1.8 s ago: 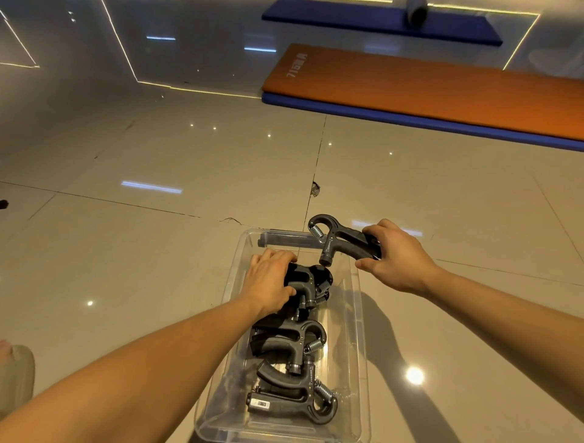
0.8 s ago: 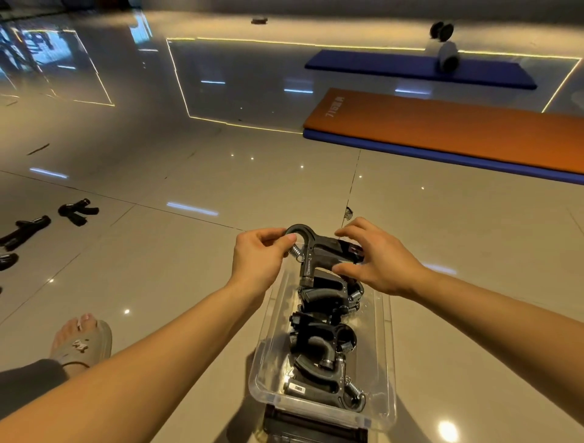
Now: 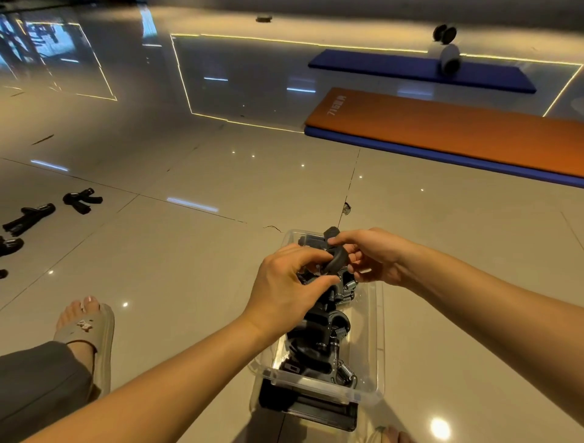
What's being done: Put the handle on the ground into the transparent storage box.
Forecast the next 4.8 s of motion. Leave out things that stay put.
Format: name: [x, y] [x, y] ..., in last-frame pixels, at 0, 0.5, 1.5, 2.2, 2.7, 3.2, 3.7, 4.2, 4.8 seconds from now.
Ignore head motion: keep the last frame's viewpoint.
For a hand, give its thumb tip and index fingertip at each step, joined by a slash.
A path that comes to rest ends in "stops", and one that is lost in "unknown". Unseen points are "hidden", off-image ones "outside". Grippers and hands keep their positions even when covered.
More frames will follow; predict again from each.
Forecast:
dark gray hand grip strengthener: [333, 257] [335, 273] [325, 317] [324, 319] [316, 314] stops
left hand: [335, 276]/[331, 254] [309, 268]/[314, 225] [316, 322]/[316, 291] [300, 317]/[305, 297] [295, 287]/[289, 261] [29, 250]/[22, 239] outside outside outside
right hand: [328, 243]/[335, 255] [339, 263]/[342, 273] [371, 286]/[370, 248] [373, 292]/[372, 246] [324, 265]/[330, 233] [73, 210]/[91, 190] outside outside outside

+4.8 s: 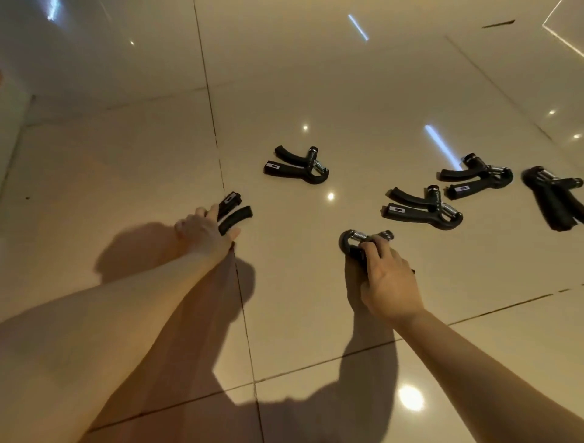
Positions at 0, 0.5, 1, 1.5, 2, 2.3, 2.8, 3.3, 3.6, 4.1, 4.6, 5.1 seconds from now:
dark gray hand grip strengthener: [219, 217] [328, 276] hidden hidden hidden hidden hidden hidden hidden hidden hidden hidden
dark gray hand grip strengthener: [368, 249] [457, 320] hidden hidden hidden hidden hidden hidden hidden hidden hidden hidden
left hand: [239, 225]/[216, 207] [342, 289]/[326, 261] unknown
right hand: [368, 279]/[365, 250] [454, 345]/[461, 318] unknown

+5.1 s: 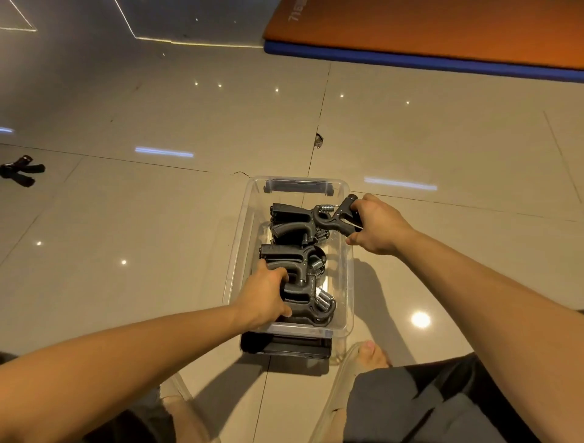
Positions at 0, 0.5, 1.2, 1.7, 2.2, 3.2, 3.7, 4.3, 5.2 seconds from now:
dark gray hand grip strengthener: [341, 217] [337, 221] [331, 216] [307, 210] [299, 240] [297, 208] [306, 216] [304, 218] [268, 230]
left hand: [293, 314]/[287, 276] [283, 309]/[286, 279] [293, 267]/[286, 243] [289, 207]/[282, 195] [291, 201]/[297, 191] [296, 221]/[289, 189] [304, 222]/[306, 197] [291, 228]/[292, 201] [117, 186]/[101, 176]
right hand: [343, 239]/[350, 216] [339, 242]/[347, 218] [336, 239]/[341, 212] [314, 232]/[319, 197] [307, 200]/[313, 199] [339, 195]/[342, 191] [340, 248]/[344, 205] [343, 246]/[344, 205] [166, 195]/[185, 155]

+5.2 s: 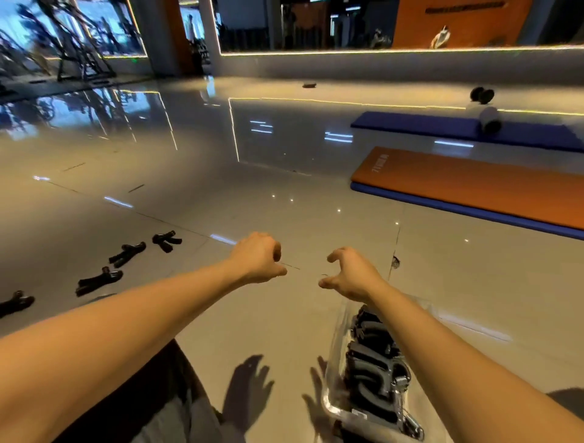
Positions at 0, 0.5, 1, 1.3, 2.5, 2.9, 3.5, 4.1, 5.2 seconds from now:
dark gray hand grip strengthener: [14, 304] [14, 304] [14, 304] [12, 301] [64, 279] [114, 235] [240, 251] [346, 317] [391, 415]
dark gray hand grip strengthener: [99, 281] [99, 281] [99, 281] [96, 279] [133, 287] [182, 255] [319, 260] [407, 294] [431, 329]
left hand: [286, 268]/[276, 259] [72, 260]/[60, 258] outside outside [42, 279]/[43, 267] [91, 246]/[92, 231] [232, 269]/[228, 243] [351, 336]/[348, 301] [390, 425]/[390, 393]
right hand: [317, 281]/[329, 257] [116, 264]/[134, 241] [26, 272]/[41, 257] [47, 277]/[58, 262] [82, 281]/[93, 269] [120, 260]/[136, 237] [280, 278]/[292, 243] [397, 312]/[404, 282] [419, 331]/[428, 313]

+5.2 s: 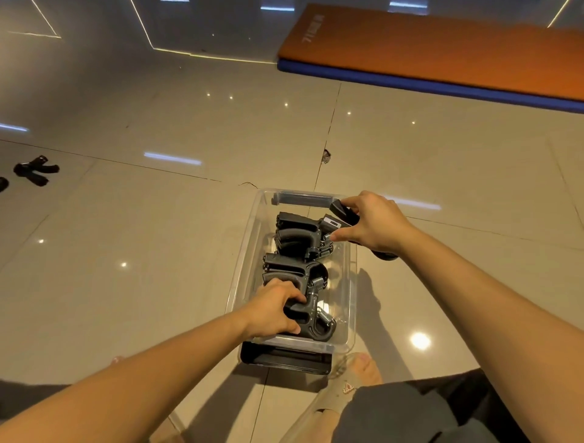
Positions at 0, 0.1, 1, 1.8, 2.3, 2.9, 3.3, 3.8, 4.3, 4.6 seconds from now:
dark gray hand grip strengthener: [351, 225] [348, 226] [308, 231] [289, 197] [288, 192] [295, 230] [302, 266] [300, 272] [296, 269] [296, 269]
left hand: [302, 328]/[305, 297] [300, 326]/[306, 297] [295, 242]/[295, 218] [252, 196]/[248, 185] [270, 204]/[245, 163] [283, 241]/[275, 199] [296, 268]/[291, 234] [291, 278]/[290, 246] [259, 232]/[255, 208] [130, 203]/[126, 175]
right hand: [326, 237]/[339, 213] [323, 239]/[336, 214] [293, 248]/[294, 214] [319, 212]/[320, 199] [319, 189]/[320, 185] [330, 211]/[330, 204] [347, 285]/[349, 222] [347, 287]/[349, 221] [294, 243]/[308, 194] [170, 207]/[190, 157]

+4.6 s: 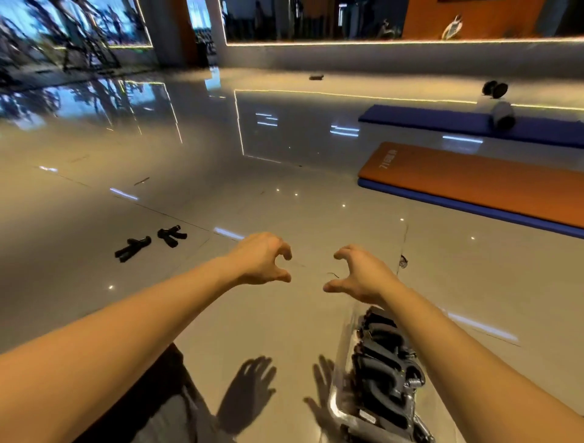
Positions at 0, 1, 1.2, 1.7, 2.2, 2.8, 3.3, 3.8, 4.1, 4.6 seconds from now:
dark gray hand grip strengthener: [132, 248] [132, 248] [132, 248] [138, 245] [138, 237] [155, 214] [262, 242] [370, 308] [388, 355] [399, 409]
dark gray hand grip strengthener: [172, 235] [172, 235] [172, 235] [169, 233] [181, 239] [218, 215] [333, 241] [430, 283] [435, 280] [436, 294]
left hand: [293, 278]/[289, 257] [103, 243]/[98, 238] [117, 242]/[113, 238] [140, 253]/[131, 252] [135, 249]/[129, 239] [150, 232]/[145, 212] [255, 269]/[248, 240] [363, 333]/[356, 300] [374, 375]/[374, 344] [386, 419]/[394, 384]
right hand: [322, 286]/[333, 252] [136, 233]/[150, 223] [144, 231]/[156, 224] [163, 242]/[173, 236] [177, 247]/[187, 240] [208, 234]/[222, 213] [328, 273]/[338, 244] [436, 321]/[441, 291] [439, 311]/[444, 287] [442, 323]/[447, 301]

